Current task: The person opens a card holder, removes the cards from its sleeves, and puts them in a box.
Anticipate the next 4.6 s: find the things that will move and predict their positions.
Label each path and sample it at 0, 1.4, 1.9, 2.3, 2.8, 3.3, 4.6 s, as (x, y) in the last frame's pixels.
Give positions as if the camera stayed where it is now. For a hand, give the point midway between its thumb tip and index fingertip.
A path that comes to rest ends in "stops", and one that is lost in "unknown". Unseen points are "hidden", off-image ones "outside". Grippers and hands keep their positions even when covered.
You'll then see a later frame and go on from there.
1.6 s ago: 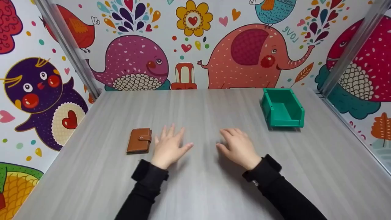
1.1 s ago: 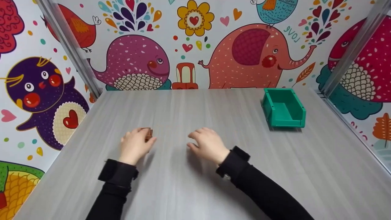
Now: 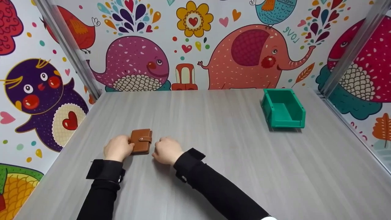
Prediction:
brown leather card holder: (141, 141) (153, 142) (180, 142) (199, 142) (216, 142) stops
left hand: (131, 146) (143, 149) (171, 151) (190, 151) (206, 151) stops
right hand: (156, 156) (162, 154) (190, 154) (210, 155) (226, 155) (229, 156) (222, 144)

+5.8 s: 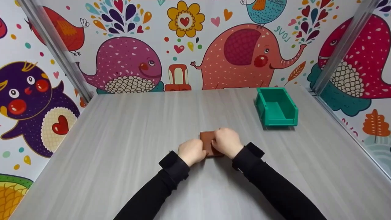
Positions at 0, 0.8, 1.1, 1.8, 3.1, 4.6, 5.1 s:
right hand: (216, 142) (217, 141) (217, 141) (217, 142) (225, 137) (235, 143) (235, 144)

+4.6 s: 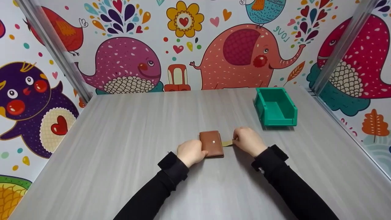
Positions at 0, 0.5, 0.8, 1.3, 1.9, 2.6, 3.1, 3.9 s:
brown leather card holder: (211, 144) (212, 144) (211, 144) (212, 144) (214, 140) (212, 135) (212, 135) (212, 144)
left hand: (203, 155) (204, 155) (203, 155) (205, 152) (217, 153) (222, 152) (221, 150) (209, 147)

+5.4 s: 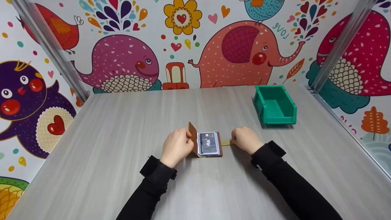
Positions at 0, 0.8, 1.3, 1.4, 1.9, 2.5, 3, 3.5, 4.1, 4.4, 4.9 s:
left hand: (189, 142) (182, 146) (181, 150) (181, 151) (179, 150) (180, 153) stops
right hand: (233, 144) (233, 144) (233, 144) (233, 144) (233, 144) (233, 144) (233, 144) (223, 140) (217, 144) (217, 146) (216, 148)

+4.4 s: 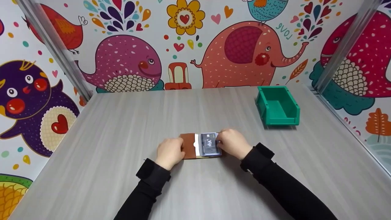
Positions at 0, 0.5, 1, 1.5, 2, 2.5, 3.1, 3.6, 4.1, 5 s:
left hand: (182, 154) (181, 154) (182, 153) (191, 149) (198, 147) (198, 149) (201, 149) (202, 149) (202, 149) (198, 151)

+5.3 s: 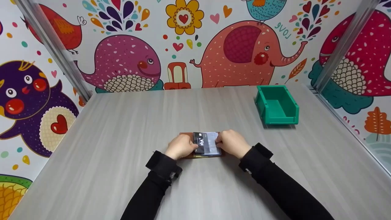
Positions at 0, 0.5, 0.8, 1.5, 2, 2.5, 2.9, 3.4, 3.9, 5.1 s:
black VIP card: (201, 143) (198, 142) (197, 142) (196, 140) (197, 136) (200, 132) (204, 131) (207, 131) (209, 132) (217, 129)
left hand: (194, 150) (191, 150) (190, 150) (189, 148) (189, 144) (193, 141) (196, 141) (199, 141) (200, 143) (196, 140)
right hand: (217, 148) (217, 148) (217, 148) (217, 148) (217, 147) (217, 144) (217, 144) (216, 147) (217, 147) (227, 143)

